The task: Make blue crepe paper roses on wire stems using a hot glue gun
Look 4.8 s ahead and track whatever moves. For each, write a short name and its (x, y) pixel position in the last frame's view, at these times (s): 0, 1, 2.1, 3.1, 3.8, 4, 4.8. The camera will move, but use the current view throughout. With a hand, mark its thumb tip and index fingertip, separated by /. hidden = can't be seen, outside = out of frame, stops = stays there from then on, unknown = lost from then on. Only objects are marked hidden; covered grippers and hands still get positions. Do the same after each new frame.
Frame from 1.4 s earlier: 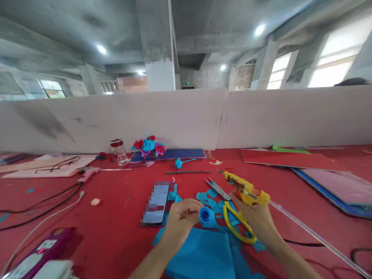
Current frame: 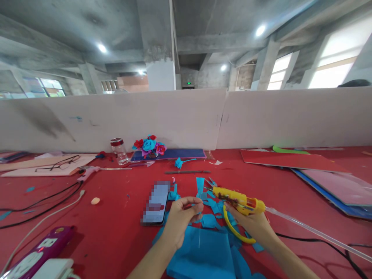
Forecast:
right hand: (226, 205)/(232, 213) (227, 204)/(226, 204) (227, 203)/(226, 204) (230, 206)/(230, 209) (229, 206)/(227, 208) stops

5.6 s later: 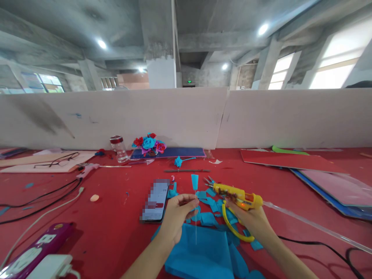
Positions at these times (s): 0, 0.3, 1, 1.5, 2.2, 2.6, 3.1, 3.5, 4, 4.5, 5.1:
yellow hot glue gun: (239, 196) (265, 180) (273, 189) (281, 196) stops
blue paper rosebud on wire stem: (195, 186) (199, 186) (198, 186) (196, 185) (195, 183) (196, 184) (201, 189) stops
blue crepe paper petal: hidden hidden hidden hidden (208, 211) (213, 207) (214, 201) (209, 207) stops
left hand: (201, 199)/(196, 199) (203, 200)/(199, 199) (203, 200)/(199, 199) (200, 198)/(198, 197) (198, 196)/(196, 195) (199, 197)/(197, 196) (205, 202)/(202, 201) (208, 204)/(203, 203) (209, 204)/(204, 204) (210, 207)/(206, 205) (211, 207)/(207, 206)
right hand: (227, 199)/(231, 204) (253, 185)/(255, 186) unknown

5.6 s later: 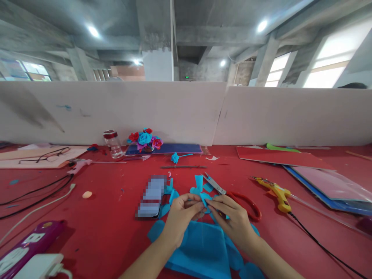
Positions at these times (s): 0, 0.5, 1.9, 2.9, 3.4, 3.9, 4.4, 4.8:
blue crepe paper petal: (206, 201) (206, 201) (206, 201) (207, 204) (209, 204) (225, 190) (218, 191) (216, 193)
right hand: (212, 209)/(205, 203) (212, 208)/(205, 203) (211, 206)/(208, 204) (208, 209)/(206, 204) (209, 205)/(207, 210) (220, 190)/(224, 192) (217, 193)/(216, 194) (216, 193)/(217, 199)

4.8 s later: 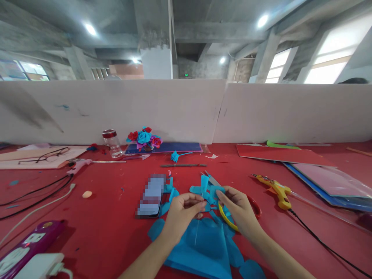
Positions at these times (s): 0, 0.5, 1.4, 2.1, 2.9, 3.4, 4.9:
blue crepe paper petal: (216, 191) (213, 198) (215, 186) (213, 184) (210, 194) (210, 195) (213, 193)
left hand: (209, 202)/(205, 201) (201, 196)/(202, 197) (200, 195)/(199, 197) (198, 193)/(198, 196) (200, 196)/(201, 198) (200, 198)/(202, 200) (202, 200)/(202, 201)
right hand: (216, 191)/(217, 197) (211, 196)/(212, 204) (221, 193)/(217, 190) (217, 188)/(216, 189) (213, 192)/(212, 194) (212, 193)/(212, 194) (214, 193)/(219, 195)

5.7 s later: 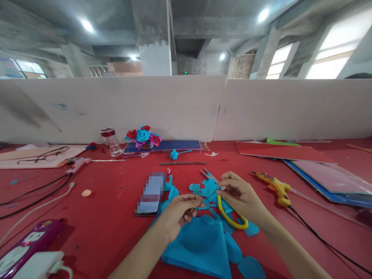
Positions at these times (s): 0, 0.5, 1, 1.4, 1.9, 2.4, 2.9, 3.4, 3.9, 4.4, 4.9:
blue paper rosebud on wire stem: (209, 188) (211, 190) (211, 190) (212, 190) (210, 189) (204, 198) (210, 202) (212, 200) (201, 196) (201, 193) (200, 193)
left hand: (203, 200)/(202, 201) (205, 203)/(203, 204) (205, 203)/(204, 205) (204, 202)/(204, 203) (204, 200)/(202, 202) (203, 199)/(202, 203) (202, 196)/(203, 193) (191, 189)/(191, 181) (199, 198)/(200, 192) (196, 196)/(197, 191) (193, 197)/(199, 200)
right hand: (218, 190)/(217, 190) (218, 190)/(220, 190) (218, 189)/(220, 190) (216, 190)/(221, 192) (215, 191)/(225, 188) (206, 207)/(200, 202) (213, 199)/(209, 204) (214, 193)/(209, 195) (212, 199)/(206, 198) (213, 198)/(207, 199) (212, 200)/(207, 202)

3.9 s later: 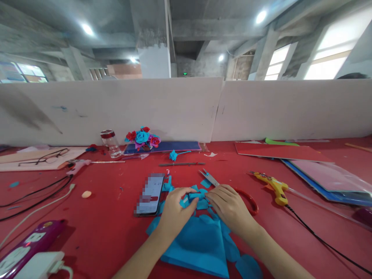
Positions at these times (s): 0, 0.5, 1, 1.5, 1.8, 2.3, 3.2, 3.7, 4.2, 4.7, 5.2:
left hand: (197, 198)/(197, 192) (193, 196)/(195, 191) (191, 197)/(196, 200) (192, 197)/(194, 200) (192, 197)/(195, 200) (194, 197)/(195, 196) (191, 196)/(195, 185) (193, 197)/(197, 194) (193, 196)/(196, 194) (192, 201)/(195, 200) (193, 202)/(196, 199)
right hand: (210, 198)/(204, 198) (210, 197)/(205, 199) (210, 200)/(205, 201) (207, 203)/(206, 208) (207, 203)/(209, 211) (208, 204)/(206, 209) (208, 200)/(204, 203) (207, 204)/(205, 207) (208, 206)/(204, 204) (208, 207)/(202, 204) (207, 203)/(205, 209)

